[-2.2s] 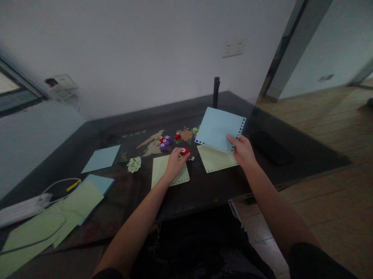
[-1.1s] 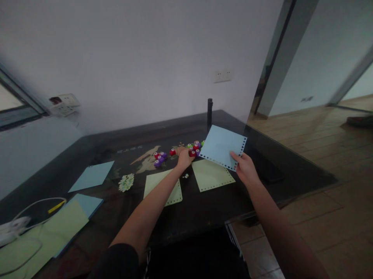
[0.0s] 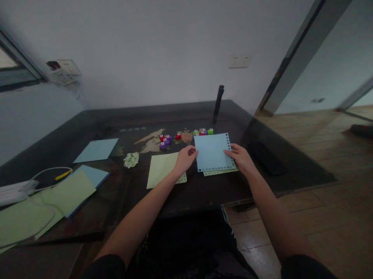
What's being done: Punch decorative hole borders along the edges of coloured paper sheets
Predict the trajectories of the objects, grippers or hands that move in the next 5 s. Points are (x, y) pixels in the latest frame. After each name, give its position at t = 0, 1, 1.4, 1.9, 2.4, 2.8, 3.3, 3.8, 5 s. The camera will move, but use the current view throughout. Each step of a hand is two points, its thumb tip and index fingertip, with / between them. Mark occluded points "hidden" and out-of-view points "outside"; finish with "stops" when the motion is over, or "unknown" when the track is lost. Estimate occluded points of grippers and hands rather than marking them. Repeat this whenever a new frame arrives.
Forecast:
blue punched paper sheet: (214, 152) (216, 157) stops
left hand: (198, 152)/(197, 153) (200, 164)/(202, 159) (201, 164)/(202, 159) (200, 163)/(202, 158) (200, 163)/(202, 158) (201, 164)/(202, 159) (198, 158)/(200, 153) (202, 153)/(204, 147) (159, 163)/(159, 154)
right hand: (223, 151)/(225, 147) (226, 154)/(227, 148) (228, 154)/(227, 148) (228, 155)/(228, 148) (228, 154)/(228, 147) (227, 156)/(228, 150) (227, 154)/(226, 151) (213, 175)/(208, 170) (178, 159)/(177, 154)

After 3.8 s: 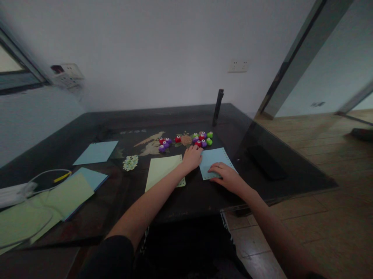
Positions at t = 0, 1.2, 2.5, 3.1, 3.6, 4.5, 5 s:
green punched paper sheet: (165, 173) (167, 173) (167, 148) (166, 148) (165, 150) (156, 142) (142, 139)
left hand: (201, 156)/(203, 151) (159, 167)/(159, 157) (155, 155)/(154, 161) (158, 160)/(157, 167) (162, 166)/(158, 172) (157, 158)/(155, 165) (148, 153)/(150, 161)
right hand: (212, 179)/(207, 174) (177, 163)/(176, 157) (179, 153)/(179, 153) (180, 152)/(179, 151) (180, 150)/(180, 152) (184, 143)/(185, 150) (182, 142)/(182, 142)

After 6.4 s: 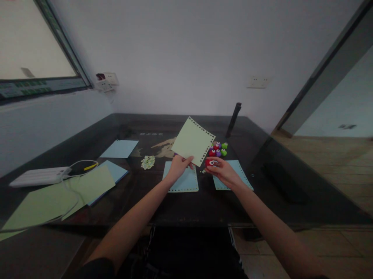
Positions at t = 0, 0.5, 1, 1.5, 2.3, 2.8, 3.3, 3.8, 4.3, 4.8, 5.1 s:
green punched paper sheet: (194, 142) (193, 142) (196, 144) (199, 145) (198, 146) (198, 146) (198, 146) (198, 146) stops
red craft punch: (210, 164) (205, 169) stops
left hand: (193, 158)/(192, 167) (191, 159)/(190, 166) (193, 161)/(191, 168) (196, 162)/(192, 171) (198, 165)/(198, 166) stops
right hand: (208, 167)/(208, 160) (205, 169)/(204, 166) (205, 169)/(204, 167) (204, 171)/(205, 169) (203, 172)/(202, 169) (203, 173)/(203, 169) (203, 173)/(203, 169) (203, 173)/(203, 171) stops

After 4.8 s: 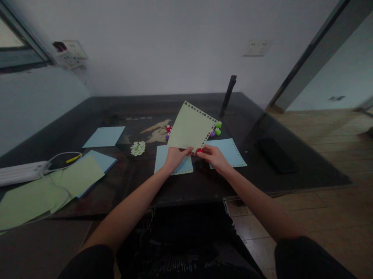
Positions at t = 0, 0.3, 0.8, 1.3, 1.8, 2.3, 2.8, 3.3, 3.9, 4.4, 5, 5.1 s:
green punched paper sheet: (191, 126) (193, 127) (194, 125) (194, 129) (191, 127) (190, 126) (192, 126) (193, 126) (197, 129) (200, 148) (181, 125) (181, 126)
red craft punch: (199, 151) (199, 151) (202, 149) (200, 149) (200, 149) (201, 149) (201, 150) (201, 151) (202, 154) (202, 151) (203, 147) (205, 145)
left hand: (192, 148)/(191, 148) (192, 148)/(191, 149) (193, 148)/(193, 150) (192, 146)/(192, 152) (191, 145)/(191, 148) (191, 145)/(191, 149) (191, 145)/(192, 151) (191, 145)/(192, 152) (192, 147)/(193, 152) (189, 149)/(191, 147) (186, 141)/(187, 146) (187, 141)/(188, 147)
right hand: (196, 153)/(197, 152) (196, 152)/(198, 153) (198, 151)/(198, 151) (197, 151)/(199, 149) (197, 151)/(197, 147) (198, 153)/(198, 147) (198, 155)/(202, 149) (198, 154)/(201, 149) (198, 156)/(199, 152) (199, 154)/(198, 149) (202, 149)/(201, 144) (204, 147)/(203, 142)

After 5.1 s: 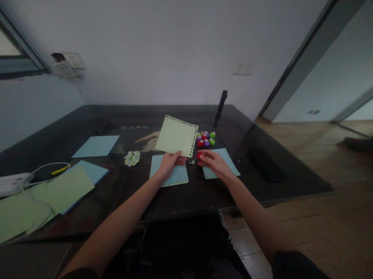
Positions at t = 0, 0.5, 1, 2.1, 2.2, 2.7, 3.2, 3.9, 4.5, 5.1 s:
green punched paper sheet: (177, 136) (178, 137) (181, 137) (178, 135) (178, 136) (179, 135) (180, 136) (186, 149) stops
red craft punch: (200, 156) (220, 140) (218, 140) stops
left hand: (182, 152)/(184, 157) (183, 151)/(185, 160) (184, 153)/(186, 162) (185, 153)/(185, 158) (185, 153)/(185, 157) (185, 153)/(186, 159) (186, 154)/(186, 158) (186, 156)/(185, 162) (185, 160)/(186, 159) (184, 162)/(185, 162)
right hand: (200, 157)/(198, 152) (219, 136)/(217, 137) (217, 137)/(217, 139) (193, 157)/(193, 156) (194, 156)/(194, 154) (193, 156)/(195, 156) (193, 156)/(194, 158) (190, 156)/(192, 158) (188, 159)/(188, 160) (187, 160)/(188, 162)

